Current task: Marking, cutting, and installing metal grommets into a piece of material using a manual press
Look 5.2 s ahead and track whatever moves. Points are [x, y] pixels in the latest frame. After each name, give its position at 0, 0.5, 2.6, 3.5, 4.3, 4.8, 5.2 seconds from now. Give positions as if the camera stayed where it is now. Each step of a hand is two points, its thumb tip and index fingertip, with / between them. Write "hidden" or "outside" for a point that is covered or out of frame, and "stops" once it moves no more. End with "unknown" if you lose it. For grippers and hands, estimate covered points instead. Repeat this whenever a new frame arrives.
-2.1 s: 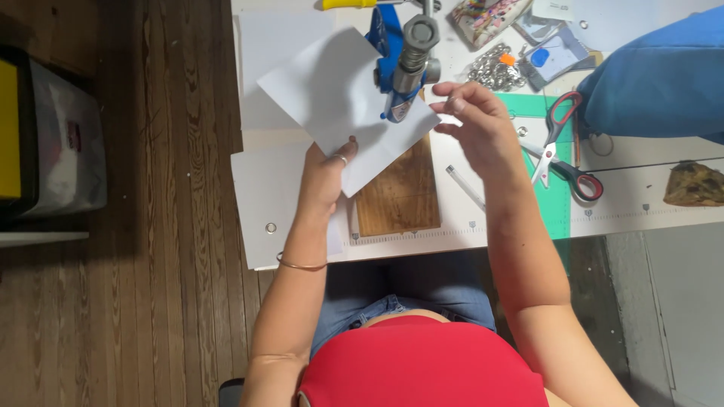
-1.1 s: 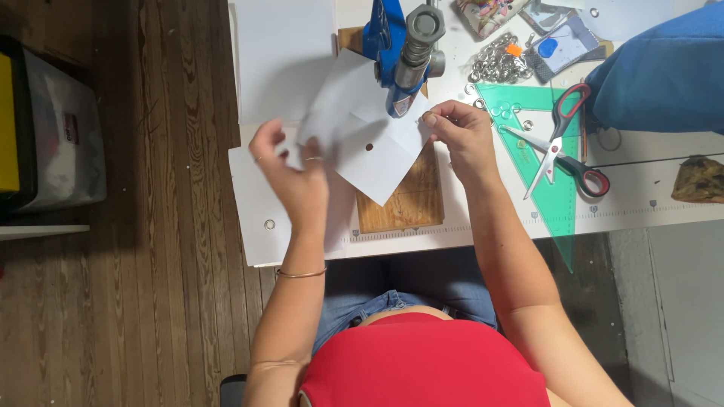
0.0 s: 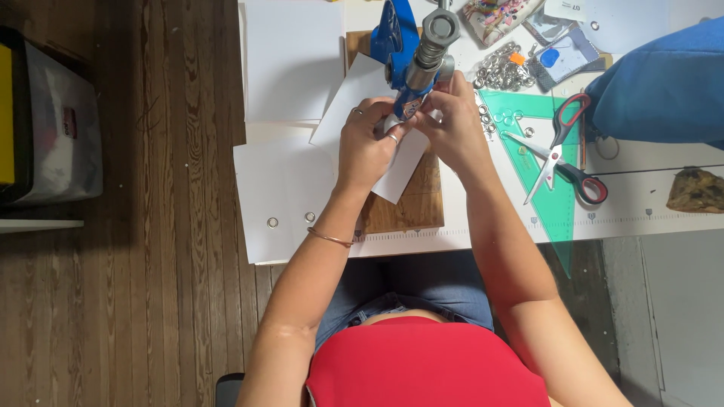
white sheet with punched holes: [369, 127] [366, 127] [388, 129] [386, 130] [381, 131] [381, 133] [387, 139]
metal press lever: hidden hidden hidden [515, 115] [479, 113] outside hidden
left hand: [410, 120]/[402, 110] [400, 120]/[401, 113] [397, 124]/[392, 108] [400, 133]/[399, 117] [399, 133]/[395, 117] [399, 135]/[394, 120] [394, 150]/[394, 126]
right hand: [406, 117]/[422, 121] [403, 118]/[410, 112] unknown

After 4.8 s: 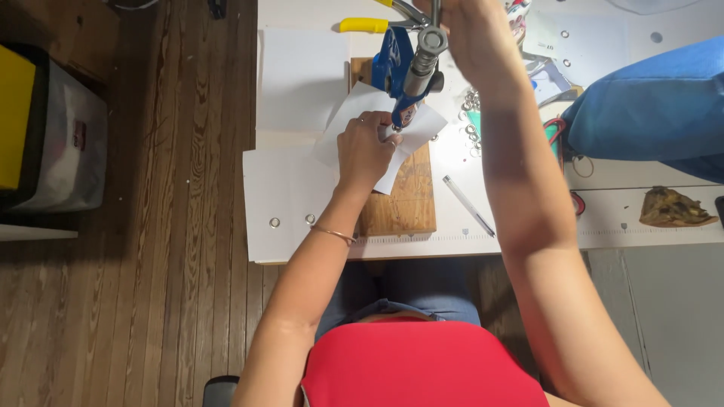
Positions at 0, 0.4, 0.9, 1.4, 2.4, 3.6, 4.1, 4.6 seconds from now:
white sheet with punched holes: [379, 136] [384, 139] [385, 154] [418, 204] [414, 216] [429, 199] [369, 189] [357, 160]
left hand: [395, 137]/[390, 124] [390, 149]/[391, 127] [334, 147]/[339, 133] [410, 187]/[412, 152] [407, 186]/[405, 187] [408, 187]/[403, 185] [353, 157]/[352, 165] [323, 142]/[323, 140]
right hand: outside [417, 132]/[424, 123] [413, 140]/[408, 130] [435, 164]/[428, 158] [447, 192]/[452, 194] [443, 204]/[483, 178] [401, 164]/[416, 159] [453, 146]/[452, 131]

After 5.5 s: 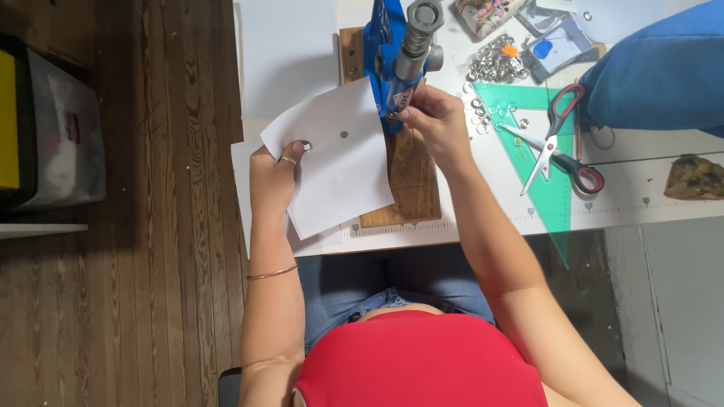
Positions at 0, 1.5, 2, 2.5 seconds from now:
white sheet with punched holes: [334, 158] [369, 141] [382, 145] [380, 145]
left hand: [303, 146]/[306, 154] [356, 127]/[349, 121] [367, 130]/[357, 121] [361, 128]/[353, 121]
right hand: [394, 110]/[400, 98] [501, 237]/[507, 229] [474, 173]/[481, 169] [394, 101]/[402, 103]

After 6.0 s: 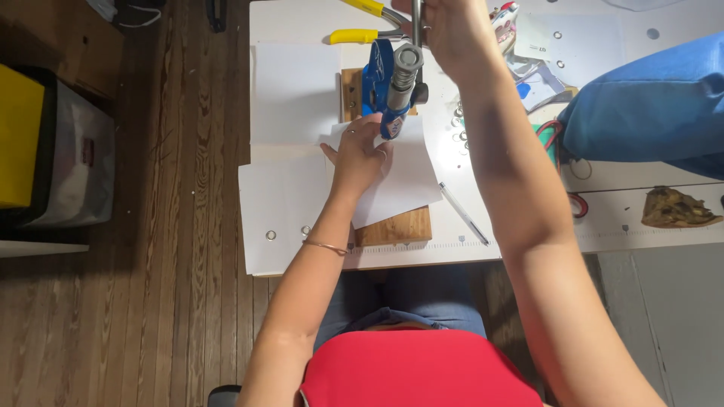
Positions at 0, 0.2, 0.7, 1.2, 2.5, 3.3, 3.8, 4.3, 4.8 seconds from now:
metal press lever: [417, 23] [416, 32] [416, 32] [416, 32] [416, 32] [416, 32] [425, 40] [448, 59] [435, 103]
right hand: outside [452, 40]/[455, 37] [405, 149]/[400, 145] [394, 144]/[394, 136] [408, 122]/[405, 118] [459, 67]/[446, 59] unknown

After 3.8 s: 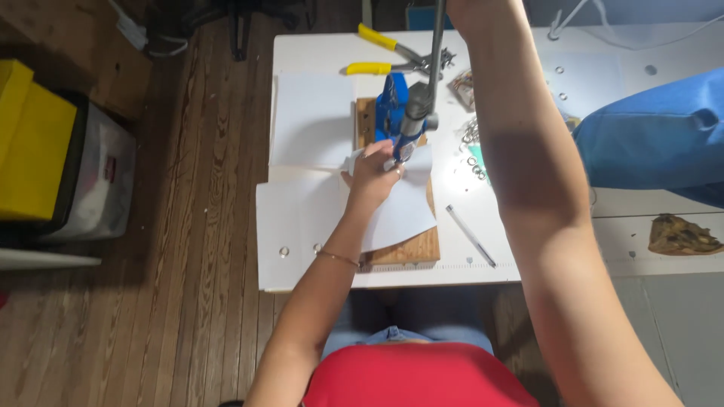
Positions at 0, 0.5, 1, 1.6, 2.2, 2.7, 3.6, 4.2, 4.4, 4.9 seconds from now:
white sheet with punched holes: [394, 199] [392, 200] [394, 199] [394, 203] [392, 202] [392, 192] [421, 219] [431, 229] [427, 231] [340, 243]
metal press lever: [439, 76] [462, 93] [450, 128] [450, 156] [426, 63] stops
small metal grommet: hidden hidden hidden hidden hidden [397, 165] [440, 212] [449, 229] [444, 230] [367, 252]
left hand: [402, 168]/[400, 158] [398, 170]/[402, 164] [398, 174]/[402, 164] [403, 174]/[402, 164] [398, 175]/[402, 168] [352, 181]/[345, 175] [389, 224]/[389, 219] [384, 229]/[399, 246] [372, 234]/[392, 237] [319, 263]/[313, 228]

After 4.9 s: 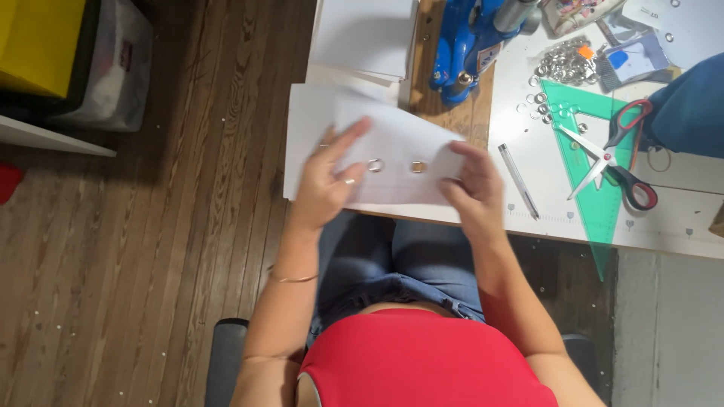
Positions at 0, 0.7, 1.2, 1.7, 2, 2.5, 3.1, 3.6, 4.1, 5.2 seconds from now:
white sheet with punched holes: [390, 153] [306, 127] [311, 113] [314, 124] [317, 130] [321, 127] [344, 115] [399, 62] stops
plain white sheet: [362, 36] [362, 36] [362, 36] [362, 36] [362, 36] [362, 36] [362, 36] [362, 36] [368, 12] [413, 165]
small metal grommet: [419, 167] [345, 167] [347, 161] [349, 166] [350, 168] [349, 166] [351, 165] [355, 161] [355, 161] hidden
left hand: [365, 169]/[367, 127] [293, 148]/[299, 113] [294, 148]/[300, 112] [288, 143]/[277, 120] [295, 147]/[288, 135] [294, 143]/[285, 130] [298, 142]/[293, 129] [328, 86]/[336, 70] [390, 67]/[397, 46] [429, 97]/[441, 91]
right hand: [439, 184]/[454, 144] [388, 172]/[388, 173] [385, 172]/[381, 169] [379, 181]/[375, 175] [379, 183]/[376, 175] [379, 183]/[376, 176] [380, 179]/[382, 174] [382, 177]/[389, 168] [384, 174]/[392, 165] [460, 175]/[460, 157]

